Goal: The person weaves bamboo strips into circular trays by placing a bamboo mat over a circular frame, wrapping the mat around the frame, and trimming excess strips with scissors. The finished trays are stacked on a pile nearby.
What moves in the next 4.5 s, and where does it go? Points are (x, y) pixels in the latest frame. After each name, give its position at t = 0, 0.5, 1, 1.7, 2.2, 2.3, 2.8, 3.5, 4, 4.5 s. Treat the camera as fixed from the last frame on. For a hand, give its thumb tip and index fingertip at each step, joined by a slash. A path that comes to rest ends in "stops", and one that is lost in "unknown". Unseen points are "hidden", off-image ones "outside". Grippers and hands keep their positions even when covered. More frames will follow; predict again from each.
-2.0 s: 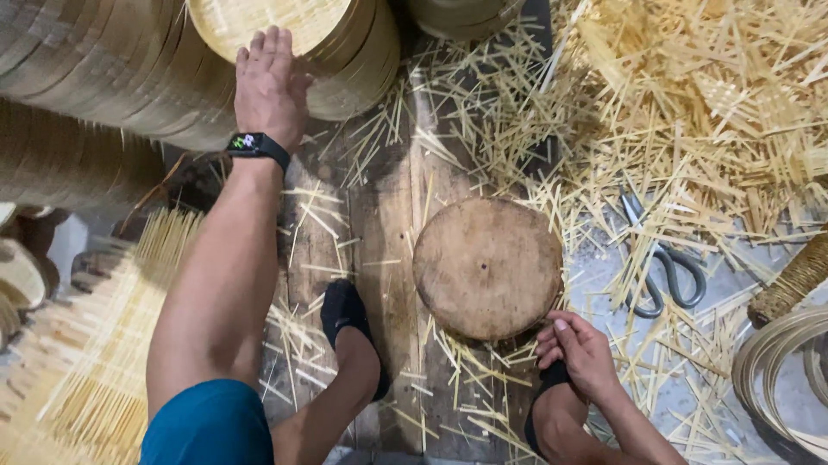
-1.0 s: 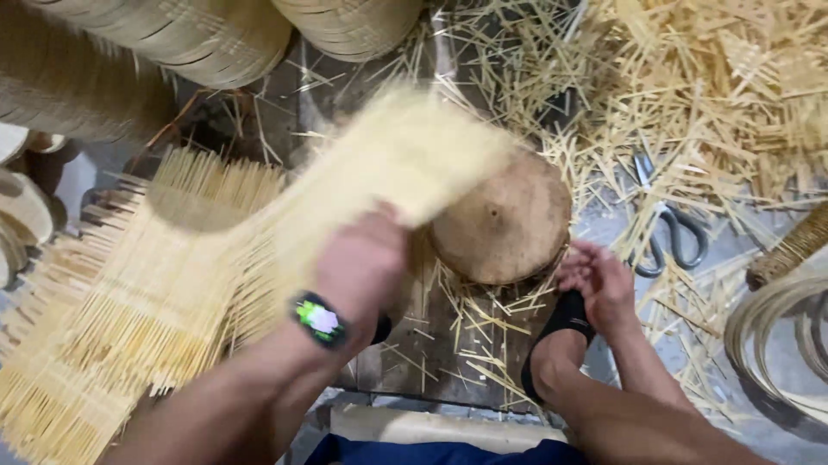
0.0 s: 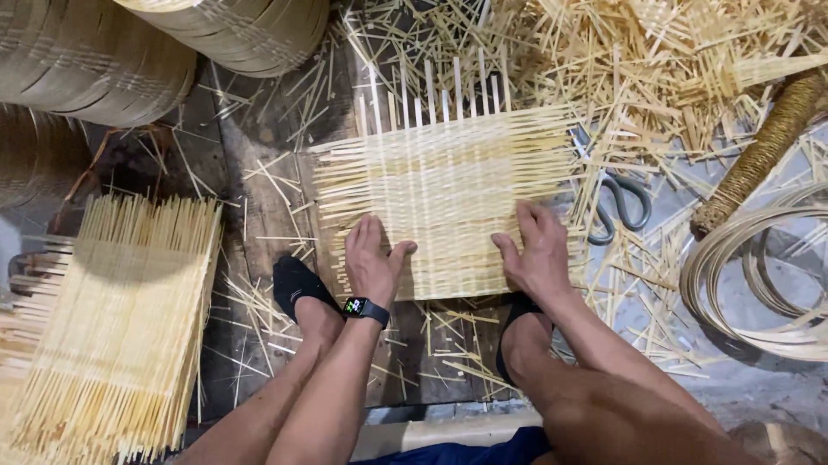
woven bamboo mat: (442, 204) (444, 207) (463, 207) (457, 193) (438, 205) stops
thin bamboo hoop: hidden hidden hidden outside outside (767, 276) (582, 433) (444, 183) (454, 245) (431, 212)
left hand: (410, 245)/(373, 217) (414, 244)/(380, 213) (447, 274)/(471, 236) (448, 297)/(462, 229) (581, 250)/(566, 193) (625, 231)/(626, 189) (439, 248)/(492, 285) (289, 222)/(327, 224) (335, 192)/(343, 218) (356, 209)/(353, 202)
right hand: (495, 239)/(520, 206) (495, 238)/(520, 208) (600, 247)/(621, 229) outside outside outside (492, 308)/(495, 292) (637, 162)/(578, 184) (582, 181)/(542, 216) (508, 201)/(516, 191)

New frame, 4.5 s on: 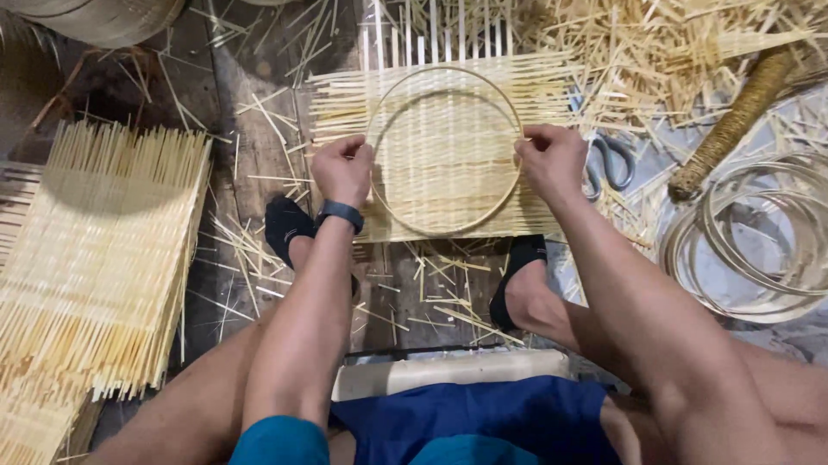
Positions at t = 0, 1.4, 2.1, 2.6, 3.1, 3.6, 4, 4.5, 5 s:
woven bamboo mat: (444, 146) (444, 146) (475, 121) (457, 158) (451, 163) (453, 175) (464, 142) (470, 141) (485, 143)
round wooden mold: hidden hidden hidden hidden hidden hidden hidden (470, 141) (488, 139)
metal scissors: (600, 152) (600, 152) (600, 152) (600, 152) (600, 152) (600, 152) (600, 152) (590, 144) (656, 125)
thin bamboo hoop: (444, 151) (445, 169) (473, 140) (457, 157) (451, 163) (453, 175) (464, 142) hidden hidden
left hand: (367, 145)/(364, 137) (375, 170)/(369, 165) (456, 49)/(456, 55) (450, 75)/(443, 89) (449, 80)/(434, 102) (416, 98)/(401, 116) (468, 108)/(446, 79) (456, 181)/(433, 155) (494, 177)/(493, 93)
right hand: (521, 143)/(528, 135) (521, 162)/(528, 152) (436, 205)/(436, 152) (474, 84)/(470, 83) (491, 85)/(489, 116) (500, 92)/(497, 115) (706, 113)/(724, 122) (587, 180)/(608, 158) (623, 144)/(620, 146)

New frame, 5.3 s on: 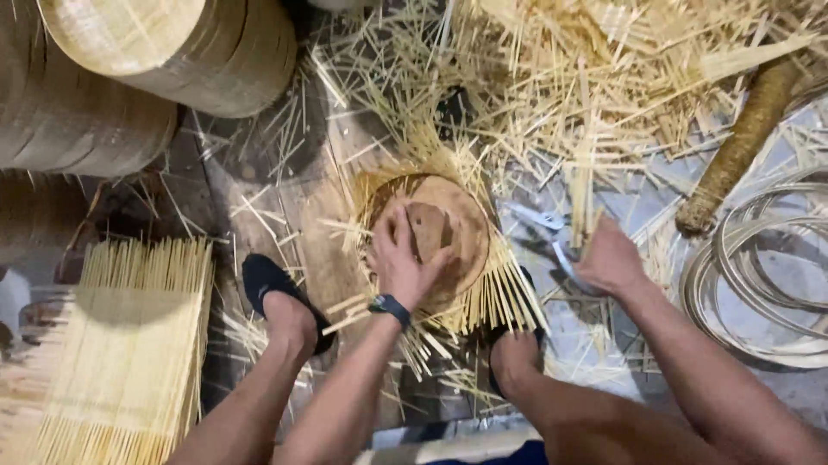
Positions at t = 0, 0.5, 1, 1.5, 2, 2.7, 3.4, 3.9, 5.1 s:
woven bamboo mat: (430, 243) (437, 251) (443, 257) (425, 255) (426, 254) (434, 245) (433, 253) (433, 253) (428, 248)
round wooden mold: (430, 236) (441, 245) (446, 251) (429, 253) (432, 254) (443, 245) (436, 256) (436, 254) (429, 248)
metal scissors: (559, 239) (515, 207) (506, 205) (516, 204) (513, 203) (499, 192) (502, 204) (503, 199) (493, 191)
left hand: (461, 262)/(408, 201) (454, 267)/(417, 208) (443, 283)/(437, 212) (446, 290)/(466, 247) (468, 261)/(398, 210) (474, 250)/(399, 219) (455, 291)/(442, 214) (449, 283)/(436, 223) (456, 285)/(447, 235)
right hand: (547, 252)/(579, 225) (522, 222)/(555, 207) (532, 225)/(543, 199) (545, 214)/(551, 198) (538, 216)/(550, 198) (529, 206)/(532, 180) (529, 201)/(540, 190) (525, 216)/(537, 204) (515, 203)/(512, 184)

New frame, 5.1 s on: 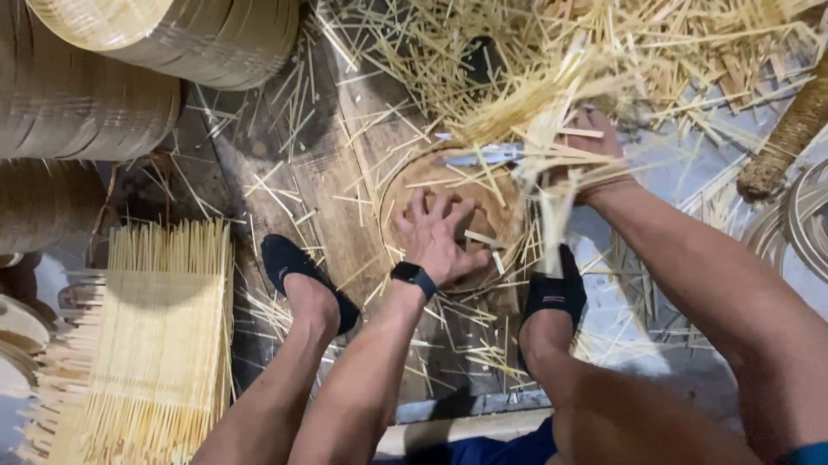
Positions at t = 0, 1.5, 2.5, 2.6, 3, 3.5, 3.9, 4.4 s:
woven bamboo mat: (453, 220) (428, 238) (461, 238) (461, 238) (457, 246) (456, 220) (452, 213) (446, 219)
round wooden mold: (453, 220) (428, 237) (464, 243) (464, 243) (455, 247) (457, 217) (454, 209) (450, 214)
metal scissors: (524, 155) (707, 118) (649, 184) stops
left hand: (483, 259)/(473, 205) (436, 227)/(394, 227) (451, 166)/(444, 157) (450, 166)/(442, 160) (389, 226)/(388, 225) (379, 236)/(398, 231) (428, 271)/(428, 260) (415, 278)/(401, 260)
right hand: (551, 166)/(547, 145) (688, 136)/(718, 126) (524, 208)/(528, 209) (525, 210)/(529, 210) (521, 248)/(529, 254) (533, 226)/(527, 233) (521, 234)/(515, 239) (520, 235)/(521, 239)

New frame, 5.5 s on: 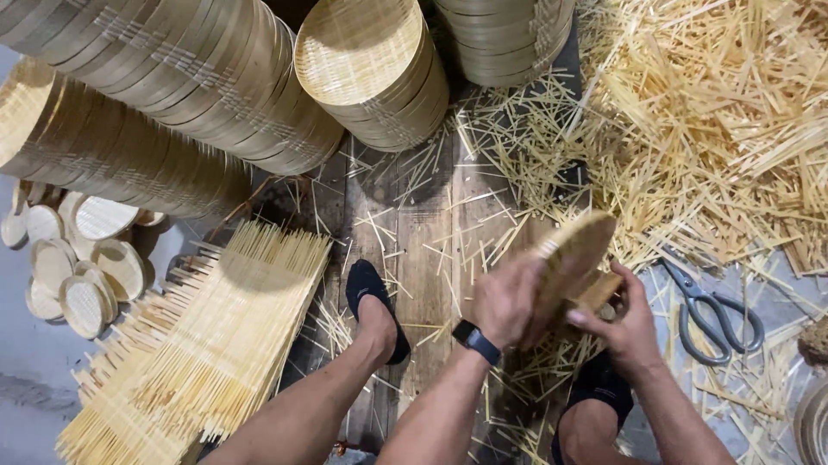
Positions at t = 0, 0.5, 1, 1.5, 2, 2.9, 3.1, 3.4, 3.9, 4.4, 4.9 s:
woven bamboo mat: (563, 269) (452, 247) (528, 253) (535, 255) (371, 47) (356, 60) stops
round wooden mold: (585, 287) (572, 280) (540, 269) stops
woven bamboo mat: (233, 325) (233, 325) (233, 325) (233, 325) (233, 325) (233, 325) (226, 338) (229, 335) (243, 335) (241, 336) (242, 299)
left hand: (527, 259)/(530, 256) (372, 242)/(396, 244) (464, 293)/(467, 291) (489, 327)/(516, 312) (369, 103)/(386, 102) (354, 211)/(326, 169) (301, 333)/(268, 314) (298, 342)/(275, 335) (306, 353)/(279, 330) (311, 359)/(287, 339) (263, 292)/(274, 278)
right hand: (572, 316)/(612, 266) (628, 307)/(601, 286) (598, 346)/(595, 332) (594, 342)/(593, 330) (594, 342)/(593, 331) (600, 343)/(600, 333) (597, 344)/(596, 334) (598, 336)/(597, 327) stops

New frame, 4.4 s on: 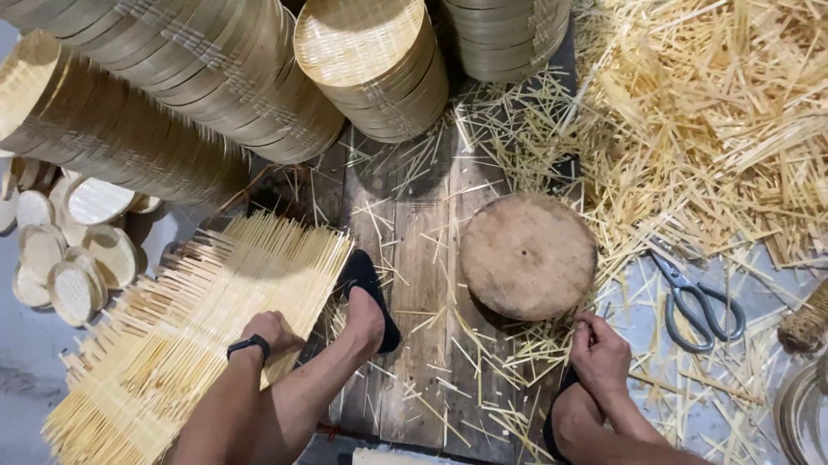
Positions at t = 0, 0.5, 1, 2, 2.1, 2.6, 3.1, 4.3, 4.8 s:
woven bamboo mat: (233, 316) (244, 269) (509, 252) (521, 245) (533, 241) (542, 250) (527, 250) stops
thin bamboo hoop: hidden hidden hidden hidden hidden outside (762, 288) (547, 197) (542, 257)
left hand: (303, 343)/(278, 324) (265, 263)/(275, 251) (498, 339)/(516, 318) (493, 288)/(492, 246) (502, 296)/(526, 262) (518, 325)/(543, 282) (600, 220)/(618, 228) (428, 210)/(460, 222) (453, 199)/(454, 219)
right hand: (581, 324)/(579, 314) (581, 318)/(582, 311) (619, 307)/(616, 307) (558, 280)/(589, 259) (565, 281)/(596, 261) outside (743, 429)/(732, 404) (714, 221)/(653, 235) (673, 236)/(629, 242)

